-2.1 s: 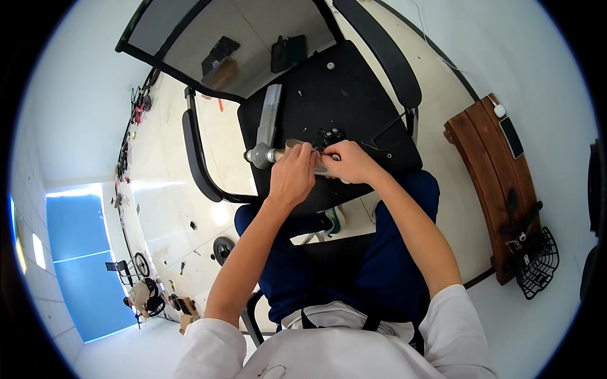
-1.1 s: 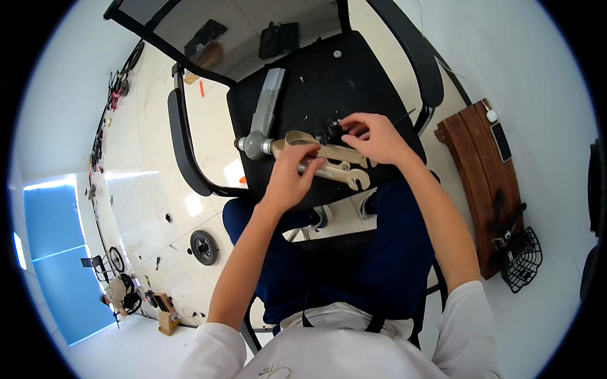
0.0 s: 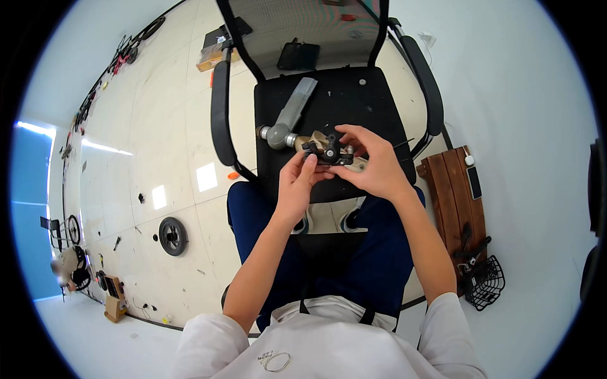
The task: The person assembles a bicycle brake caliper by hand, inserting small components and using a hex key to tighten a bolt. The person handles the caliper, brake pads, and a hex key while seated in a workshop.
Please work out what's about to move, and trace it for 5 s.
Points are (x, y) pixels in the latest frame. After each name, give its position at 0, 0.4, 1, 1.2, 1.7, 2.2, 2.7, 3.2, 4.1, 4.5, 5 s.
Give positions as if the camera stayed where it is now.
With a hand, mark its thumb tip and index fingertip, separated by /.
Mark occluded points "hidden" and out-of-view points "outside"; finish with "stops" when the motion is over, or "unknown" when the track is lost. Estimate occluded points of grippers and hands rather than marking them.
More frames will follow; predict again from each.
black brake caliper: (328, 152) (313, 169) (311, 195) (310, 203) (298, 190) (302, 190) (285, 158) (355, 114) (291, 151) (289, 162) (288, 162)
small thin hex key: hidden (387, 158) (387, 158) (387, 158) (387, 152) (384, 154) (384, 156) (380, 136) (366, 138) stops
medium black hex key: (403, 143) (403, 143) (403, 143) (403, 143) (403, 143) (403, 143) (403, 143) hidden hidden (373, 164) (322, 183)
left hand: (313, 154)/(324, 150) (291, 162)/(306, 173) (296, 196)/(306, 191) (296, 202)/(305, 198) (286, 192)/(293, 192) (292, 192)/(297, 188) (272, 162)/(281, 161) (343, 109)/(346, 116) (275, 156)/(285, 154) (271, 156)/(288, 150) (288, 168)/(287, 150)
right hand: (337, 169)/(339, 131) (326, 178)/(325, 166) (402, 176)/(403, 170) (392, 172)/(393, 168) (387, 165)/(390, 165) (385, 163)/(388, 163) (386, 166)/(389, 165) (383, 143)/(385, 145) (393, 142)/(395, 138) (373, 147)/(367, 147) (317, 168)/(321, 186)

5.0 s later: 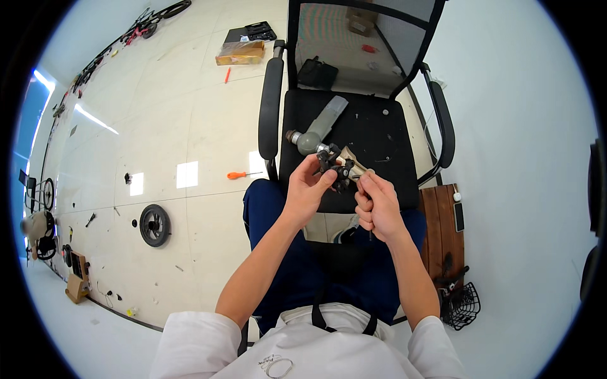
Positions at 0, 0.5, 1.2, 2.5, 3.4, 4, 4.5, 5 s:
black brake caliper: (335, 166) (340, 170) (329, 171) (289, 200) (294, 201) (282, 209) (331, 198) (340, 183)
medium black hex key: (365, 189) (363, 204) (392, 191) (392, 163) stops
left hand: (336, 171)/(334, 155) (347, 187)/(339, 161) (326, 165)/(330, 158) (288, 191)/(291, 193) (295, 192)/(296, 194) (280, 201)/(283, 200) (329, 185)/(329, 190) (331, 171)/(340, 181)
right hand: (364, 175)/(365, 192) (364, 178)/(368, 199) (395, 180)/(395, 197) (425, 271)/(423, 271) (438, 281)/(438, 284) (432, 274)/(431, 280) (440, 276)/(435, 278) (449, 226)/(444, 225)

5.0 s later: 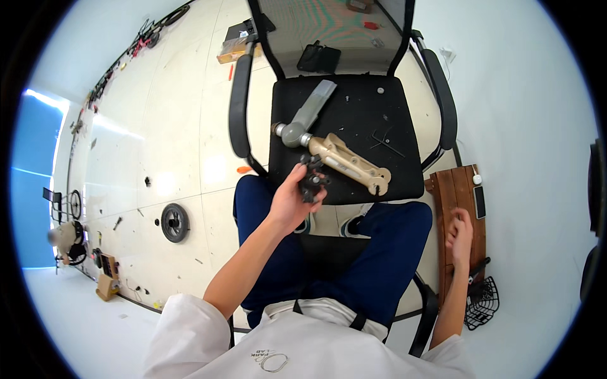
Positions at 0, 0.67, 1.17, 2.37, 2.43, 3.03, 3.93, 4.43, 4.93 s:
black brake caliper: (312, 177) (291, 184) (294, 183) (293, 185) (292, 184) (290, 186) (286, 189) (291, 199) (312, 187)
long dark hex key: hidden (303, 210) (309, 222) (309, 208) (307, 208) (305, 221) (302, 241) (311, 248) hidden
left hand: (301, 166)/(313, 175) (287, 174)/(294, 178) (299, 185)/(290, 178) (300, 182)/(291, 189) (299, 180)/(290, 188) (292, 178)/(299, 186) (293, 184)/(285, 190) (292, 209)/(289, 190) (316, 196)/(309, 191)
right hand: (457, 218)/(451, 216) (304, 192)/(303, 204) (311, 194)/(308, 206) (310, 197)/(308, 207) (308, 197)/(307, 206) (292, 201)/(295, 204) (303, 199)/(301, 218) (311, 201)/(320, 225) (320, 193)/(317, 213)

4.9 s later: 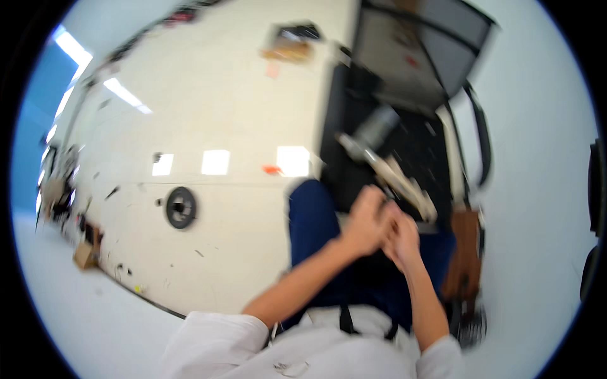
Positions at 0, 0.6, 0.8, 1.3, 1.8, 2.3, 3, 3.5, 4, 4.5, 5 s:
black brake caliper: (387, 199) (380, 199) (363, 196) (363, 197) (368, 206) (373, 211) (371, 204) (370, 211) (375, 211) (373, 217) (367, 200)
long dark hex key: hidden hidden hidden (375, 210) (379, 214) (395, 221) (400, 192) (381, 244) (405, 224) (397, 185) (375, 230)
left hand: (389, 208)/(383, 202) (379, 179)/(382, 180) (364, 177)/(369, 183) (371, 189)/(364, 196) (373, 199)/(370, 204) (380, 205)/(384, 213) (376, 199)/(376, 201) (379, 198)/(382, 209) (382, 199)/(383, 209) (384, 206)/(383, 218) (372, 185)/(371, 192)
right hand: (393, 206)/(388, 223) (398, 200)/(391, 212) (379, 198)/(368, 212) (381, 205)/(372, 223) (375, 213)/(371, 219) (387, 219)/(397, 211) (387, 215)/(390, 204) (390, 231)/(379, 224) (400, 220)/(398, 213) (400, 213)/(396, 200) (384, 236)/(375, 226)

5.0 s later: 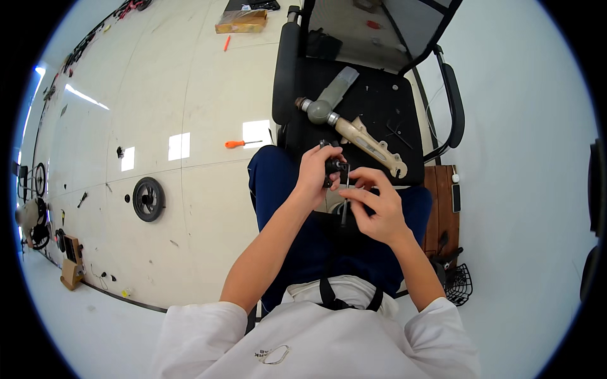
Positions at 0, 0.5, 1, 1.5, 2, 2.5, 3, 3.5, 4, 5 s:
black brake caliper: (333, 165) (338, 158) (345, 168) (345, 171) (339, 169) (343, 172) (341, 176) (348, 175) (345, 172) (340, 171)
long dark hex key: (345, 196) (351, 165) (355, 134) (373, 171) (359, 181) (342, 201) (352, 171) (360, 147) (370, 161) (359, 189)
left hand: (337, 148)/(337, 156) (344, 159)/(349, 163) (350, 157)/(351, 161) (351, 155)/(353, 163) (343, 150)/(345, 158) (347, 156)/(349, 160) (350, 160)/(350, 165) (356, 160)/(354, 168) (349, 155)/(353, 165) (344, 153)/(346, 164)
right hand: (355, 201)/(344, 192) (342, 178)/(333, 159) (362, 156)/(356, 148) (382, 180)/(370, 172) (360, 215)/(352, 191) (342, 223)/(337, 195) (344, 193)/(340, 167) (365, 162)/(357, 148) (380, 174)/(367, 157) (354, 198)/(349, 180)

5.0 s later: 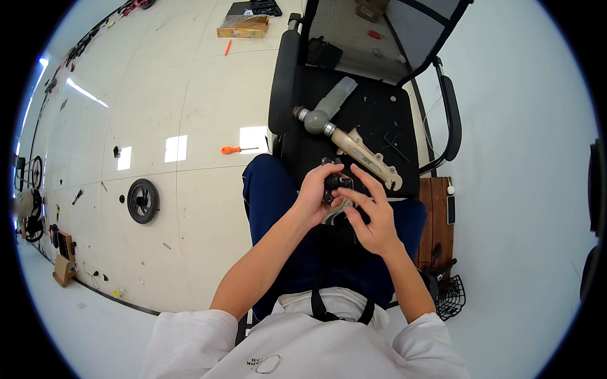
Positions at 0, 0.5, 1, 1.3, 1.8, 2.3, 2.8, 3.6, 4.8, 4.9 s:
black brake caliper: (334, 182) (335, 175) (336, 180) (335, 181) (322, 172) (312, 164) (311, 167) (334, 169) (333, 163) (332, 162)
long dark hex key: (353, 201) (364, 184) (368, 186) (367, 185) (375, 179) (346, 167) (339, 172) (363, 184) (376, 183) (378, 183)
left hand: (339, 164)/(341, 175) (348, 161)/(347, 168) (345, 167)/(349, 175) (347, 171)/(346, 174) (333, 161)/(328, 165) (321, 158)/(314, 155) (314, 166)/(315, 152) (341, 174)/(343, 158) (334, 150)/(344, 149) (331, 153)/(342, 149)
right hand: (348, 209)/(343, 191) (355, 180)/(352, 172) (352, 185)/(351, 177) (357, 182)/(354, 176) (360, 175)/(361, 176) (337, 163)/(341, 161) (329, 165)/(327, 166) (360, 180)/(349, 186) (355, 181)/(358, 171) (357, 182)/(360, 171)

